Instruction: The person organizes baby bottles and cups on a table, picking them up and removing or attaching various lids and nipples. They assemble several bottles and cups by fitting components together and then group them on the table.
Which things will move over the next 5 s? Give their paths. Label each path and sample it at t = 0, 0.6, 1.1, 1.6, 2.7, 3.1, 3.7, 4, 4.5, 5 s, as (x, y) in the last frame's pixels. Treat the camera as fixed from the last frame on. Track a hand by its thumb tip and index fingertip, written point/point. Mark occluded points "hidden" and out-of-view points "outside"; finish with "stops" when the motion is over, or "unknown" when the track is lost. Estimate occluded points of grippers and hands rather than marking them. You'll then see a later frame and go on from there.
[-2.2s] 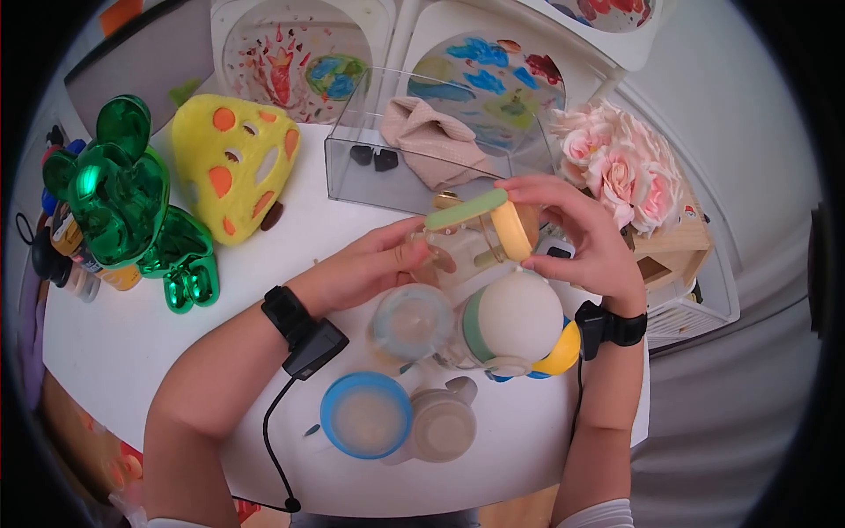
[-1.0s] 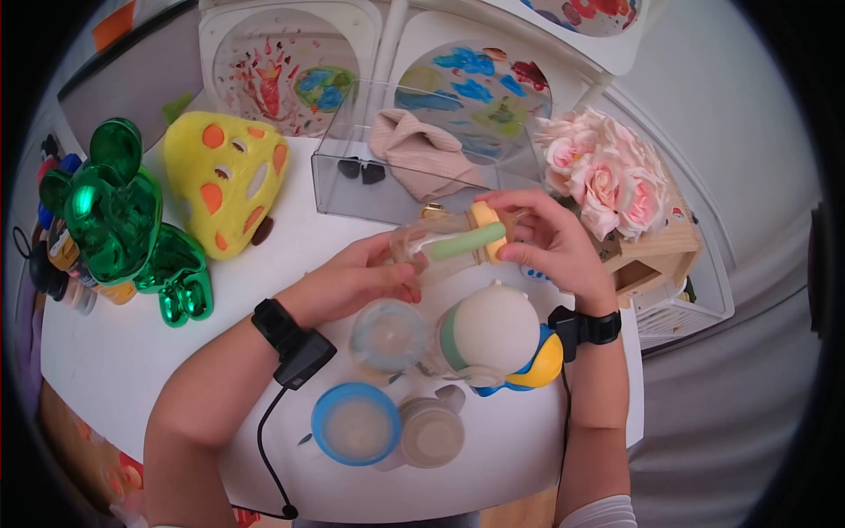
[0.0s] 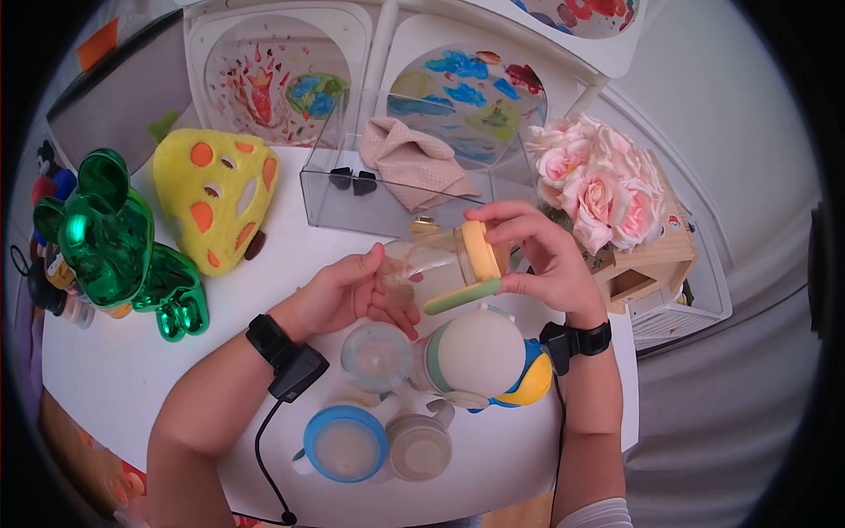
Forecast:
left hand: (376, 240)/(424, 277) (409, 288)/(419, 242) (386, 255)/(421, 263) (367, 234)/(418, 267) (411, 299)/(419, 244) (413, 312)/(421, 242) (412, 314)/(423, 247) (408, 298)/(418, 242) (405, 288)/(424, 247) (407, 292)/(421, 241)
right hand: (494, 292)/(488, 238) (489, 256)/(482, 215) (488, 265)/(481, 220) (491, 287)/(482, 234) (491, 283)/(484, 218) (504, 256)/(497, 227) (497, 264)/(495, 210) (511, 274)/(499, 205) (499, 299)/(479, 227) (495, 275)/(495, 204)

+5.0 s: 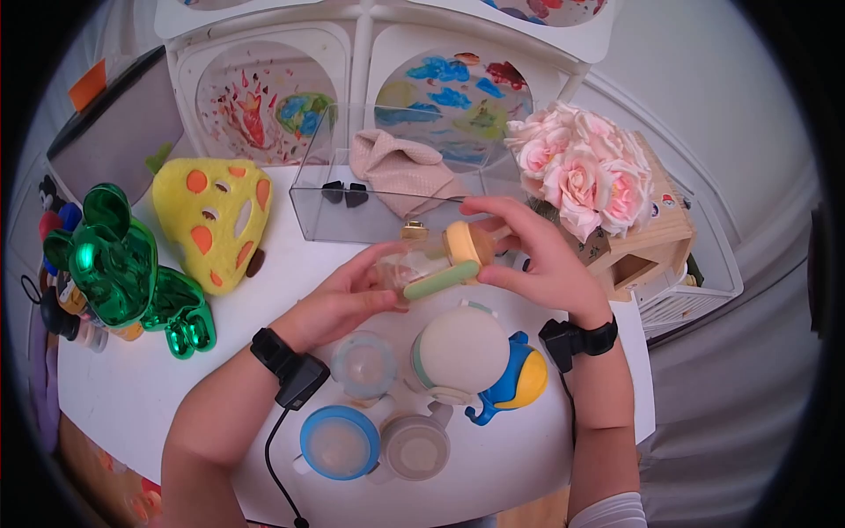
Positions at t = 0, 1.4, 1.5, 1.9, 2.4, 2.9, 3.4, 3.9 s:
left hand: (397, 295)/(410, 246) (385, 273)/(404, 240) (385, 274)/(404, 240) (382, 270)/(406, 244) (371, 244)/(417, 258) (379, 266)/(416, 266) (396, 292)/(416, 259) (400, 306)/(411, 255)
right hand: (480, 272)/(474, 201) (489, 280)/(458, 213) (487, 284)/(454, 220) (489, 273)/(474, 199) (480, 308)/(454, 211) (486, 318)/(463, 203) (492, 316)/(466, 216) (494, 316)/(466, 215)

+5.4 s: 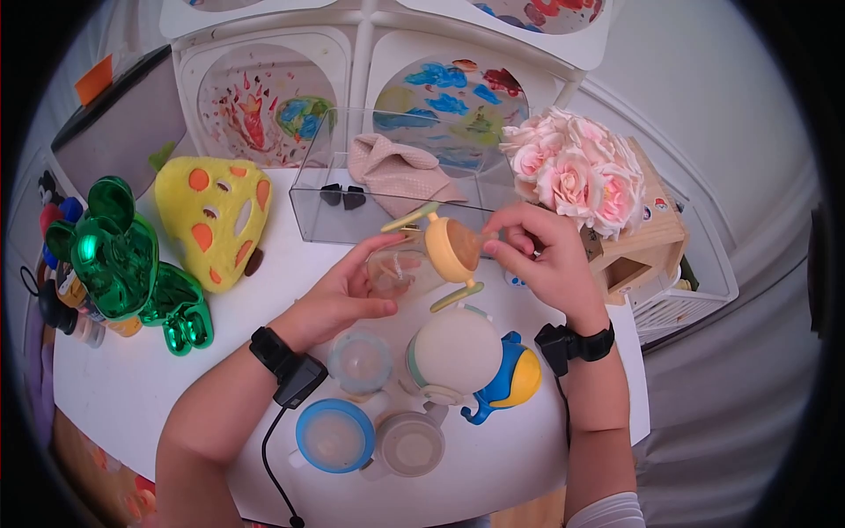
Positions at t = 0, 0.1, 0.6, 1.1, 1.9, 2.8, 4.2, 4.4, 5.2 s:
clear baby bottle with yellow collar and green handles: (433, 256) (433, 255) (477, 277) (488, 279) (484, 272) (490, 267) (469, 274) (469, 274) (456, 278)
left hand: (397, 309)/(404, 233) (397, 311)/(404, 233) (391, 305)/(409, 249) (388, 292)/(412, 256) (387, 293)/(412, 260) (387, 293)/(412, 263) unknown
right hand: (491, 252)/(490, 234) (492, 252)/(491, 236) (510, 265)/(508, 251) (507, 269)/(514, 254) (507, 261)/(501, 248) (515, 247)/(525, 234) (491, 255)/(515, 237) (487, 260)/(507, 240) (486, 265)/(503, 250)

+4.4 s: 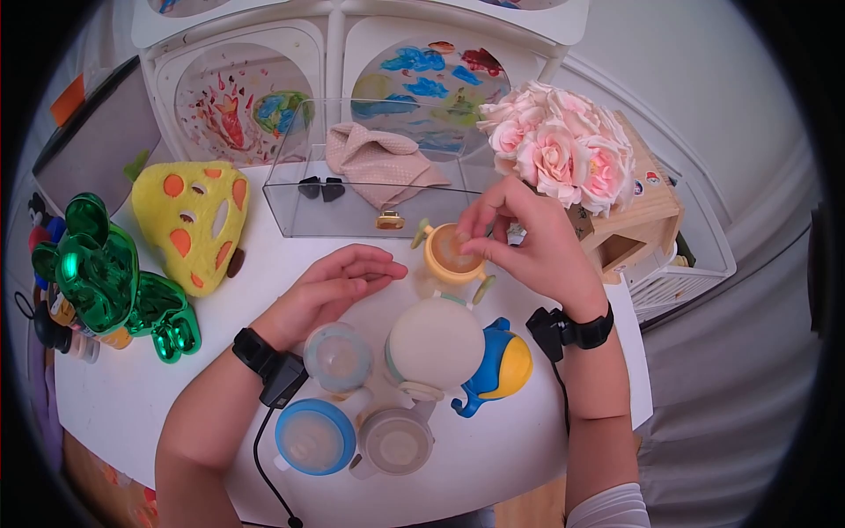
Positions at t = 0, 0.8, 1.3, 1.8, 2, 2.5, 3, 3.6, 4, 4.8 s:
clear baby bottle with yellow collar and green handles: (449, 260) (436, 264) (434, 263) (421, 261) (414, 263) stops
left hand: (367, 284)/(392, 257) (362, 285)/(388, 258) (366, 288)/(389, 270) (374, 294)/(388, 269) (373, 286)/(386, 269) (374, 282)/(385, 272) (376, 286)/(385, 273) (377, 286)/(386, 274) (377, 288)/(388, 276) (377, 289)/(394, 275)
right hand: (467, 244)/(487, 222) (467, 249)/(484, 233) (465, 253)/(474, 240) (455, 249)/(457, 239) (454, 252)/(449, 242) (470, 250)/(444, 247) (472, 245)/(445, 244) (449, 255)/(437, 242) (446, 252)/(440, 241) (444, 247)/(439, 238)

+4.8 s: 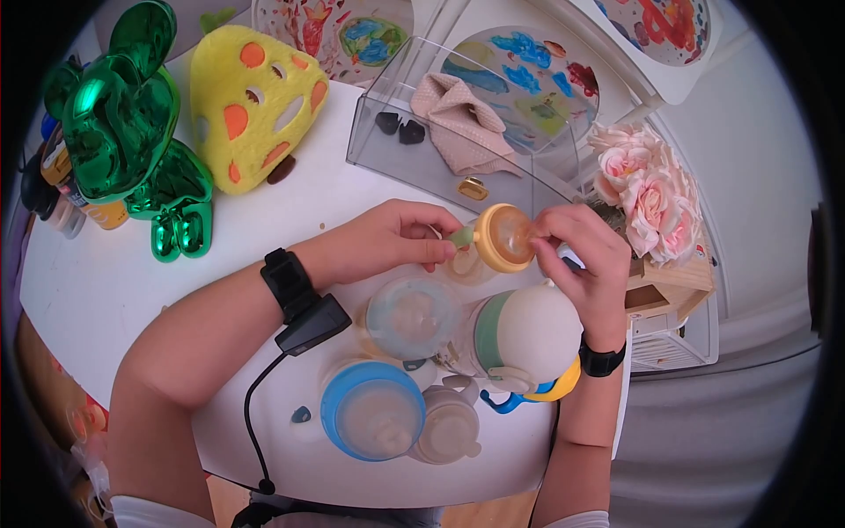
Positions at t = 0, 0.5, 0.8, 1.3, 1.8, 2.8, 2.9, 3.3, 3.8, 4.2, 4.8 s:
clear baby bottle with yellow collar and green handles: (494, 244) (493, 245) (493, 245) (494, 245) (493, 245) (496, 247) (496, 248) (511, 234) (708, 315) (554, 480) (489, 448)
left hand: (451, 254)/(466, 245) (452, 255)/(469, 244) (453, 255)/(469, 245) (450, 255)/(468, 244) (451, 254)/(468, 243) (448, 246)/(455, 230) (447, 246)/(453, 229) (444, 241)/(456, 221) (441, 234)/(463, 224) (438, 236)/(461, 235) (443, 234)/(463, 239)
right hand: (539, 238)/(544, 228) (535, 242)/(543, 231) (534, 243)/(542, 231) (536, 244)/(547, 234) (542, 247)/(553, 236) (542, 260)/(548, 212) (542, 263)/(549, 217) (552, 251)/(563, 236) (718, 360)/(730, 344) (597, 469)/(607, 458) (531, 444)/(539, 434)

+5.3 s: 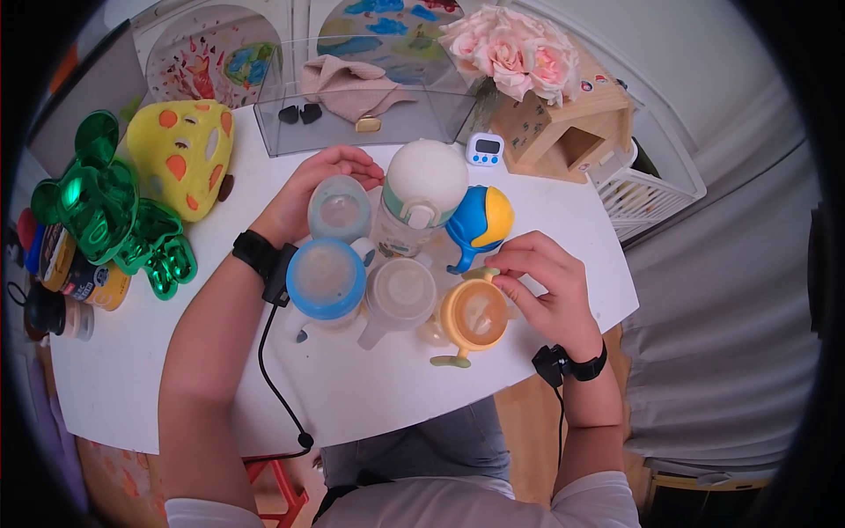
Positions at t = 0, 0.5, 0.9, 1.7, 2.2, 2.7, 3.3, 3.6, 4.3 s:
right hand: (498, 280)/(492, 265) (480, 349)/(499, 277) (466, 346)/(494, 279) (536, 178)/(536, 161) (488, 170)/(482, 165) (478, 189)/(473, 188) (472, 180)/(464, 169) (475, 183)/(468, 176) (486, 176)/(482, 169)

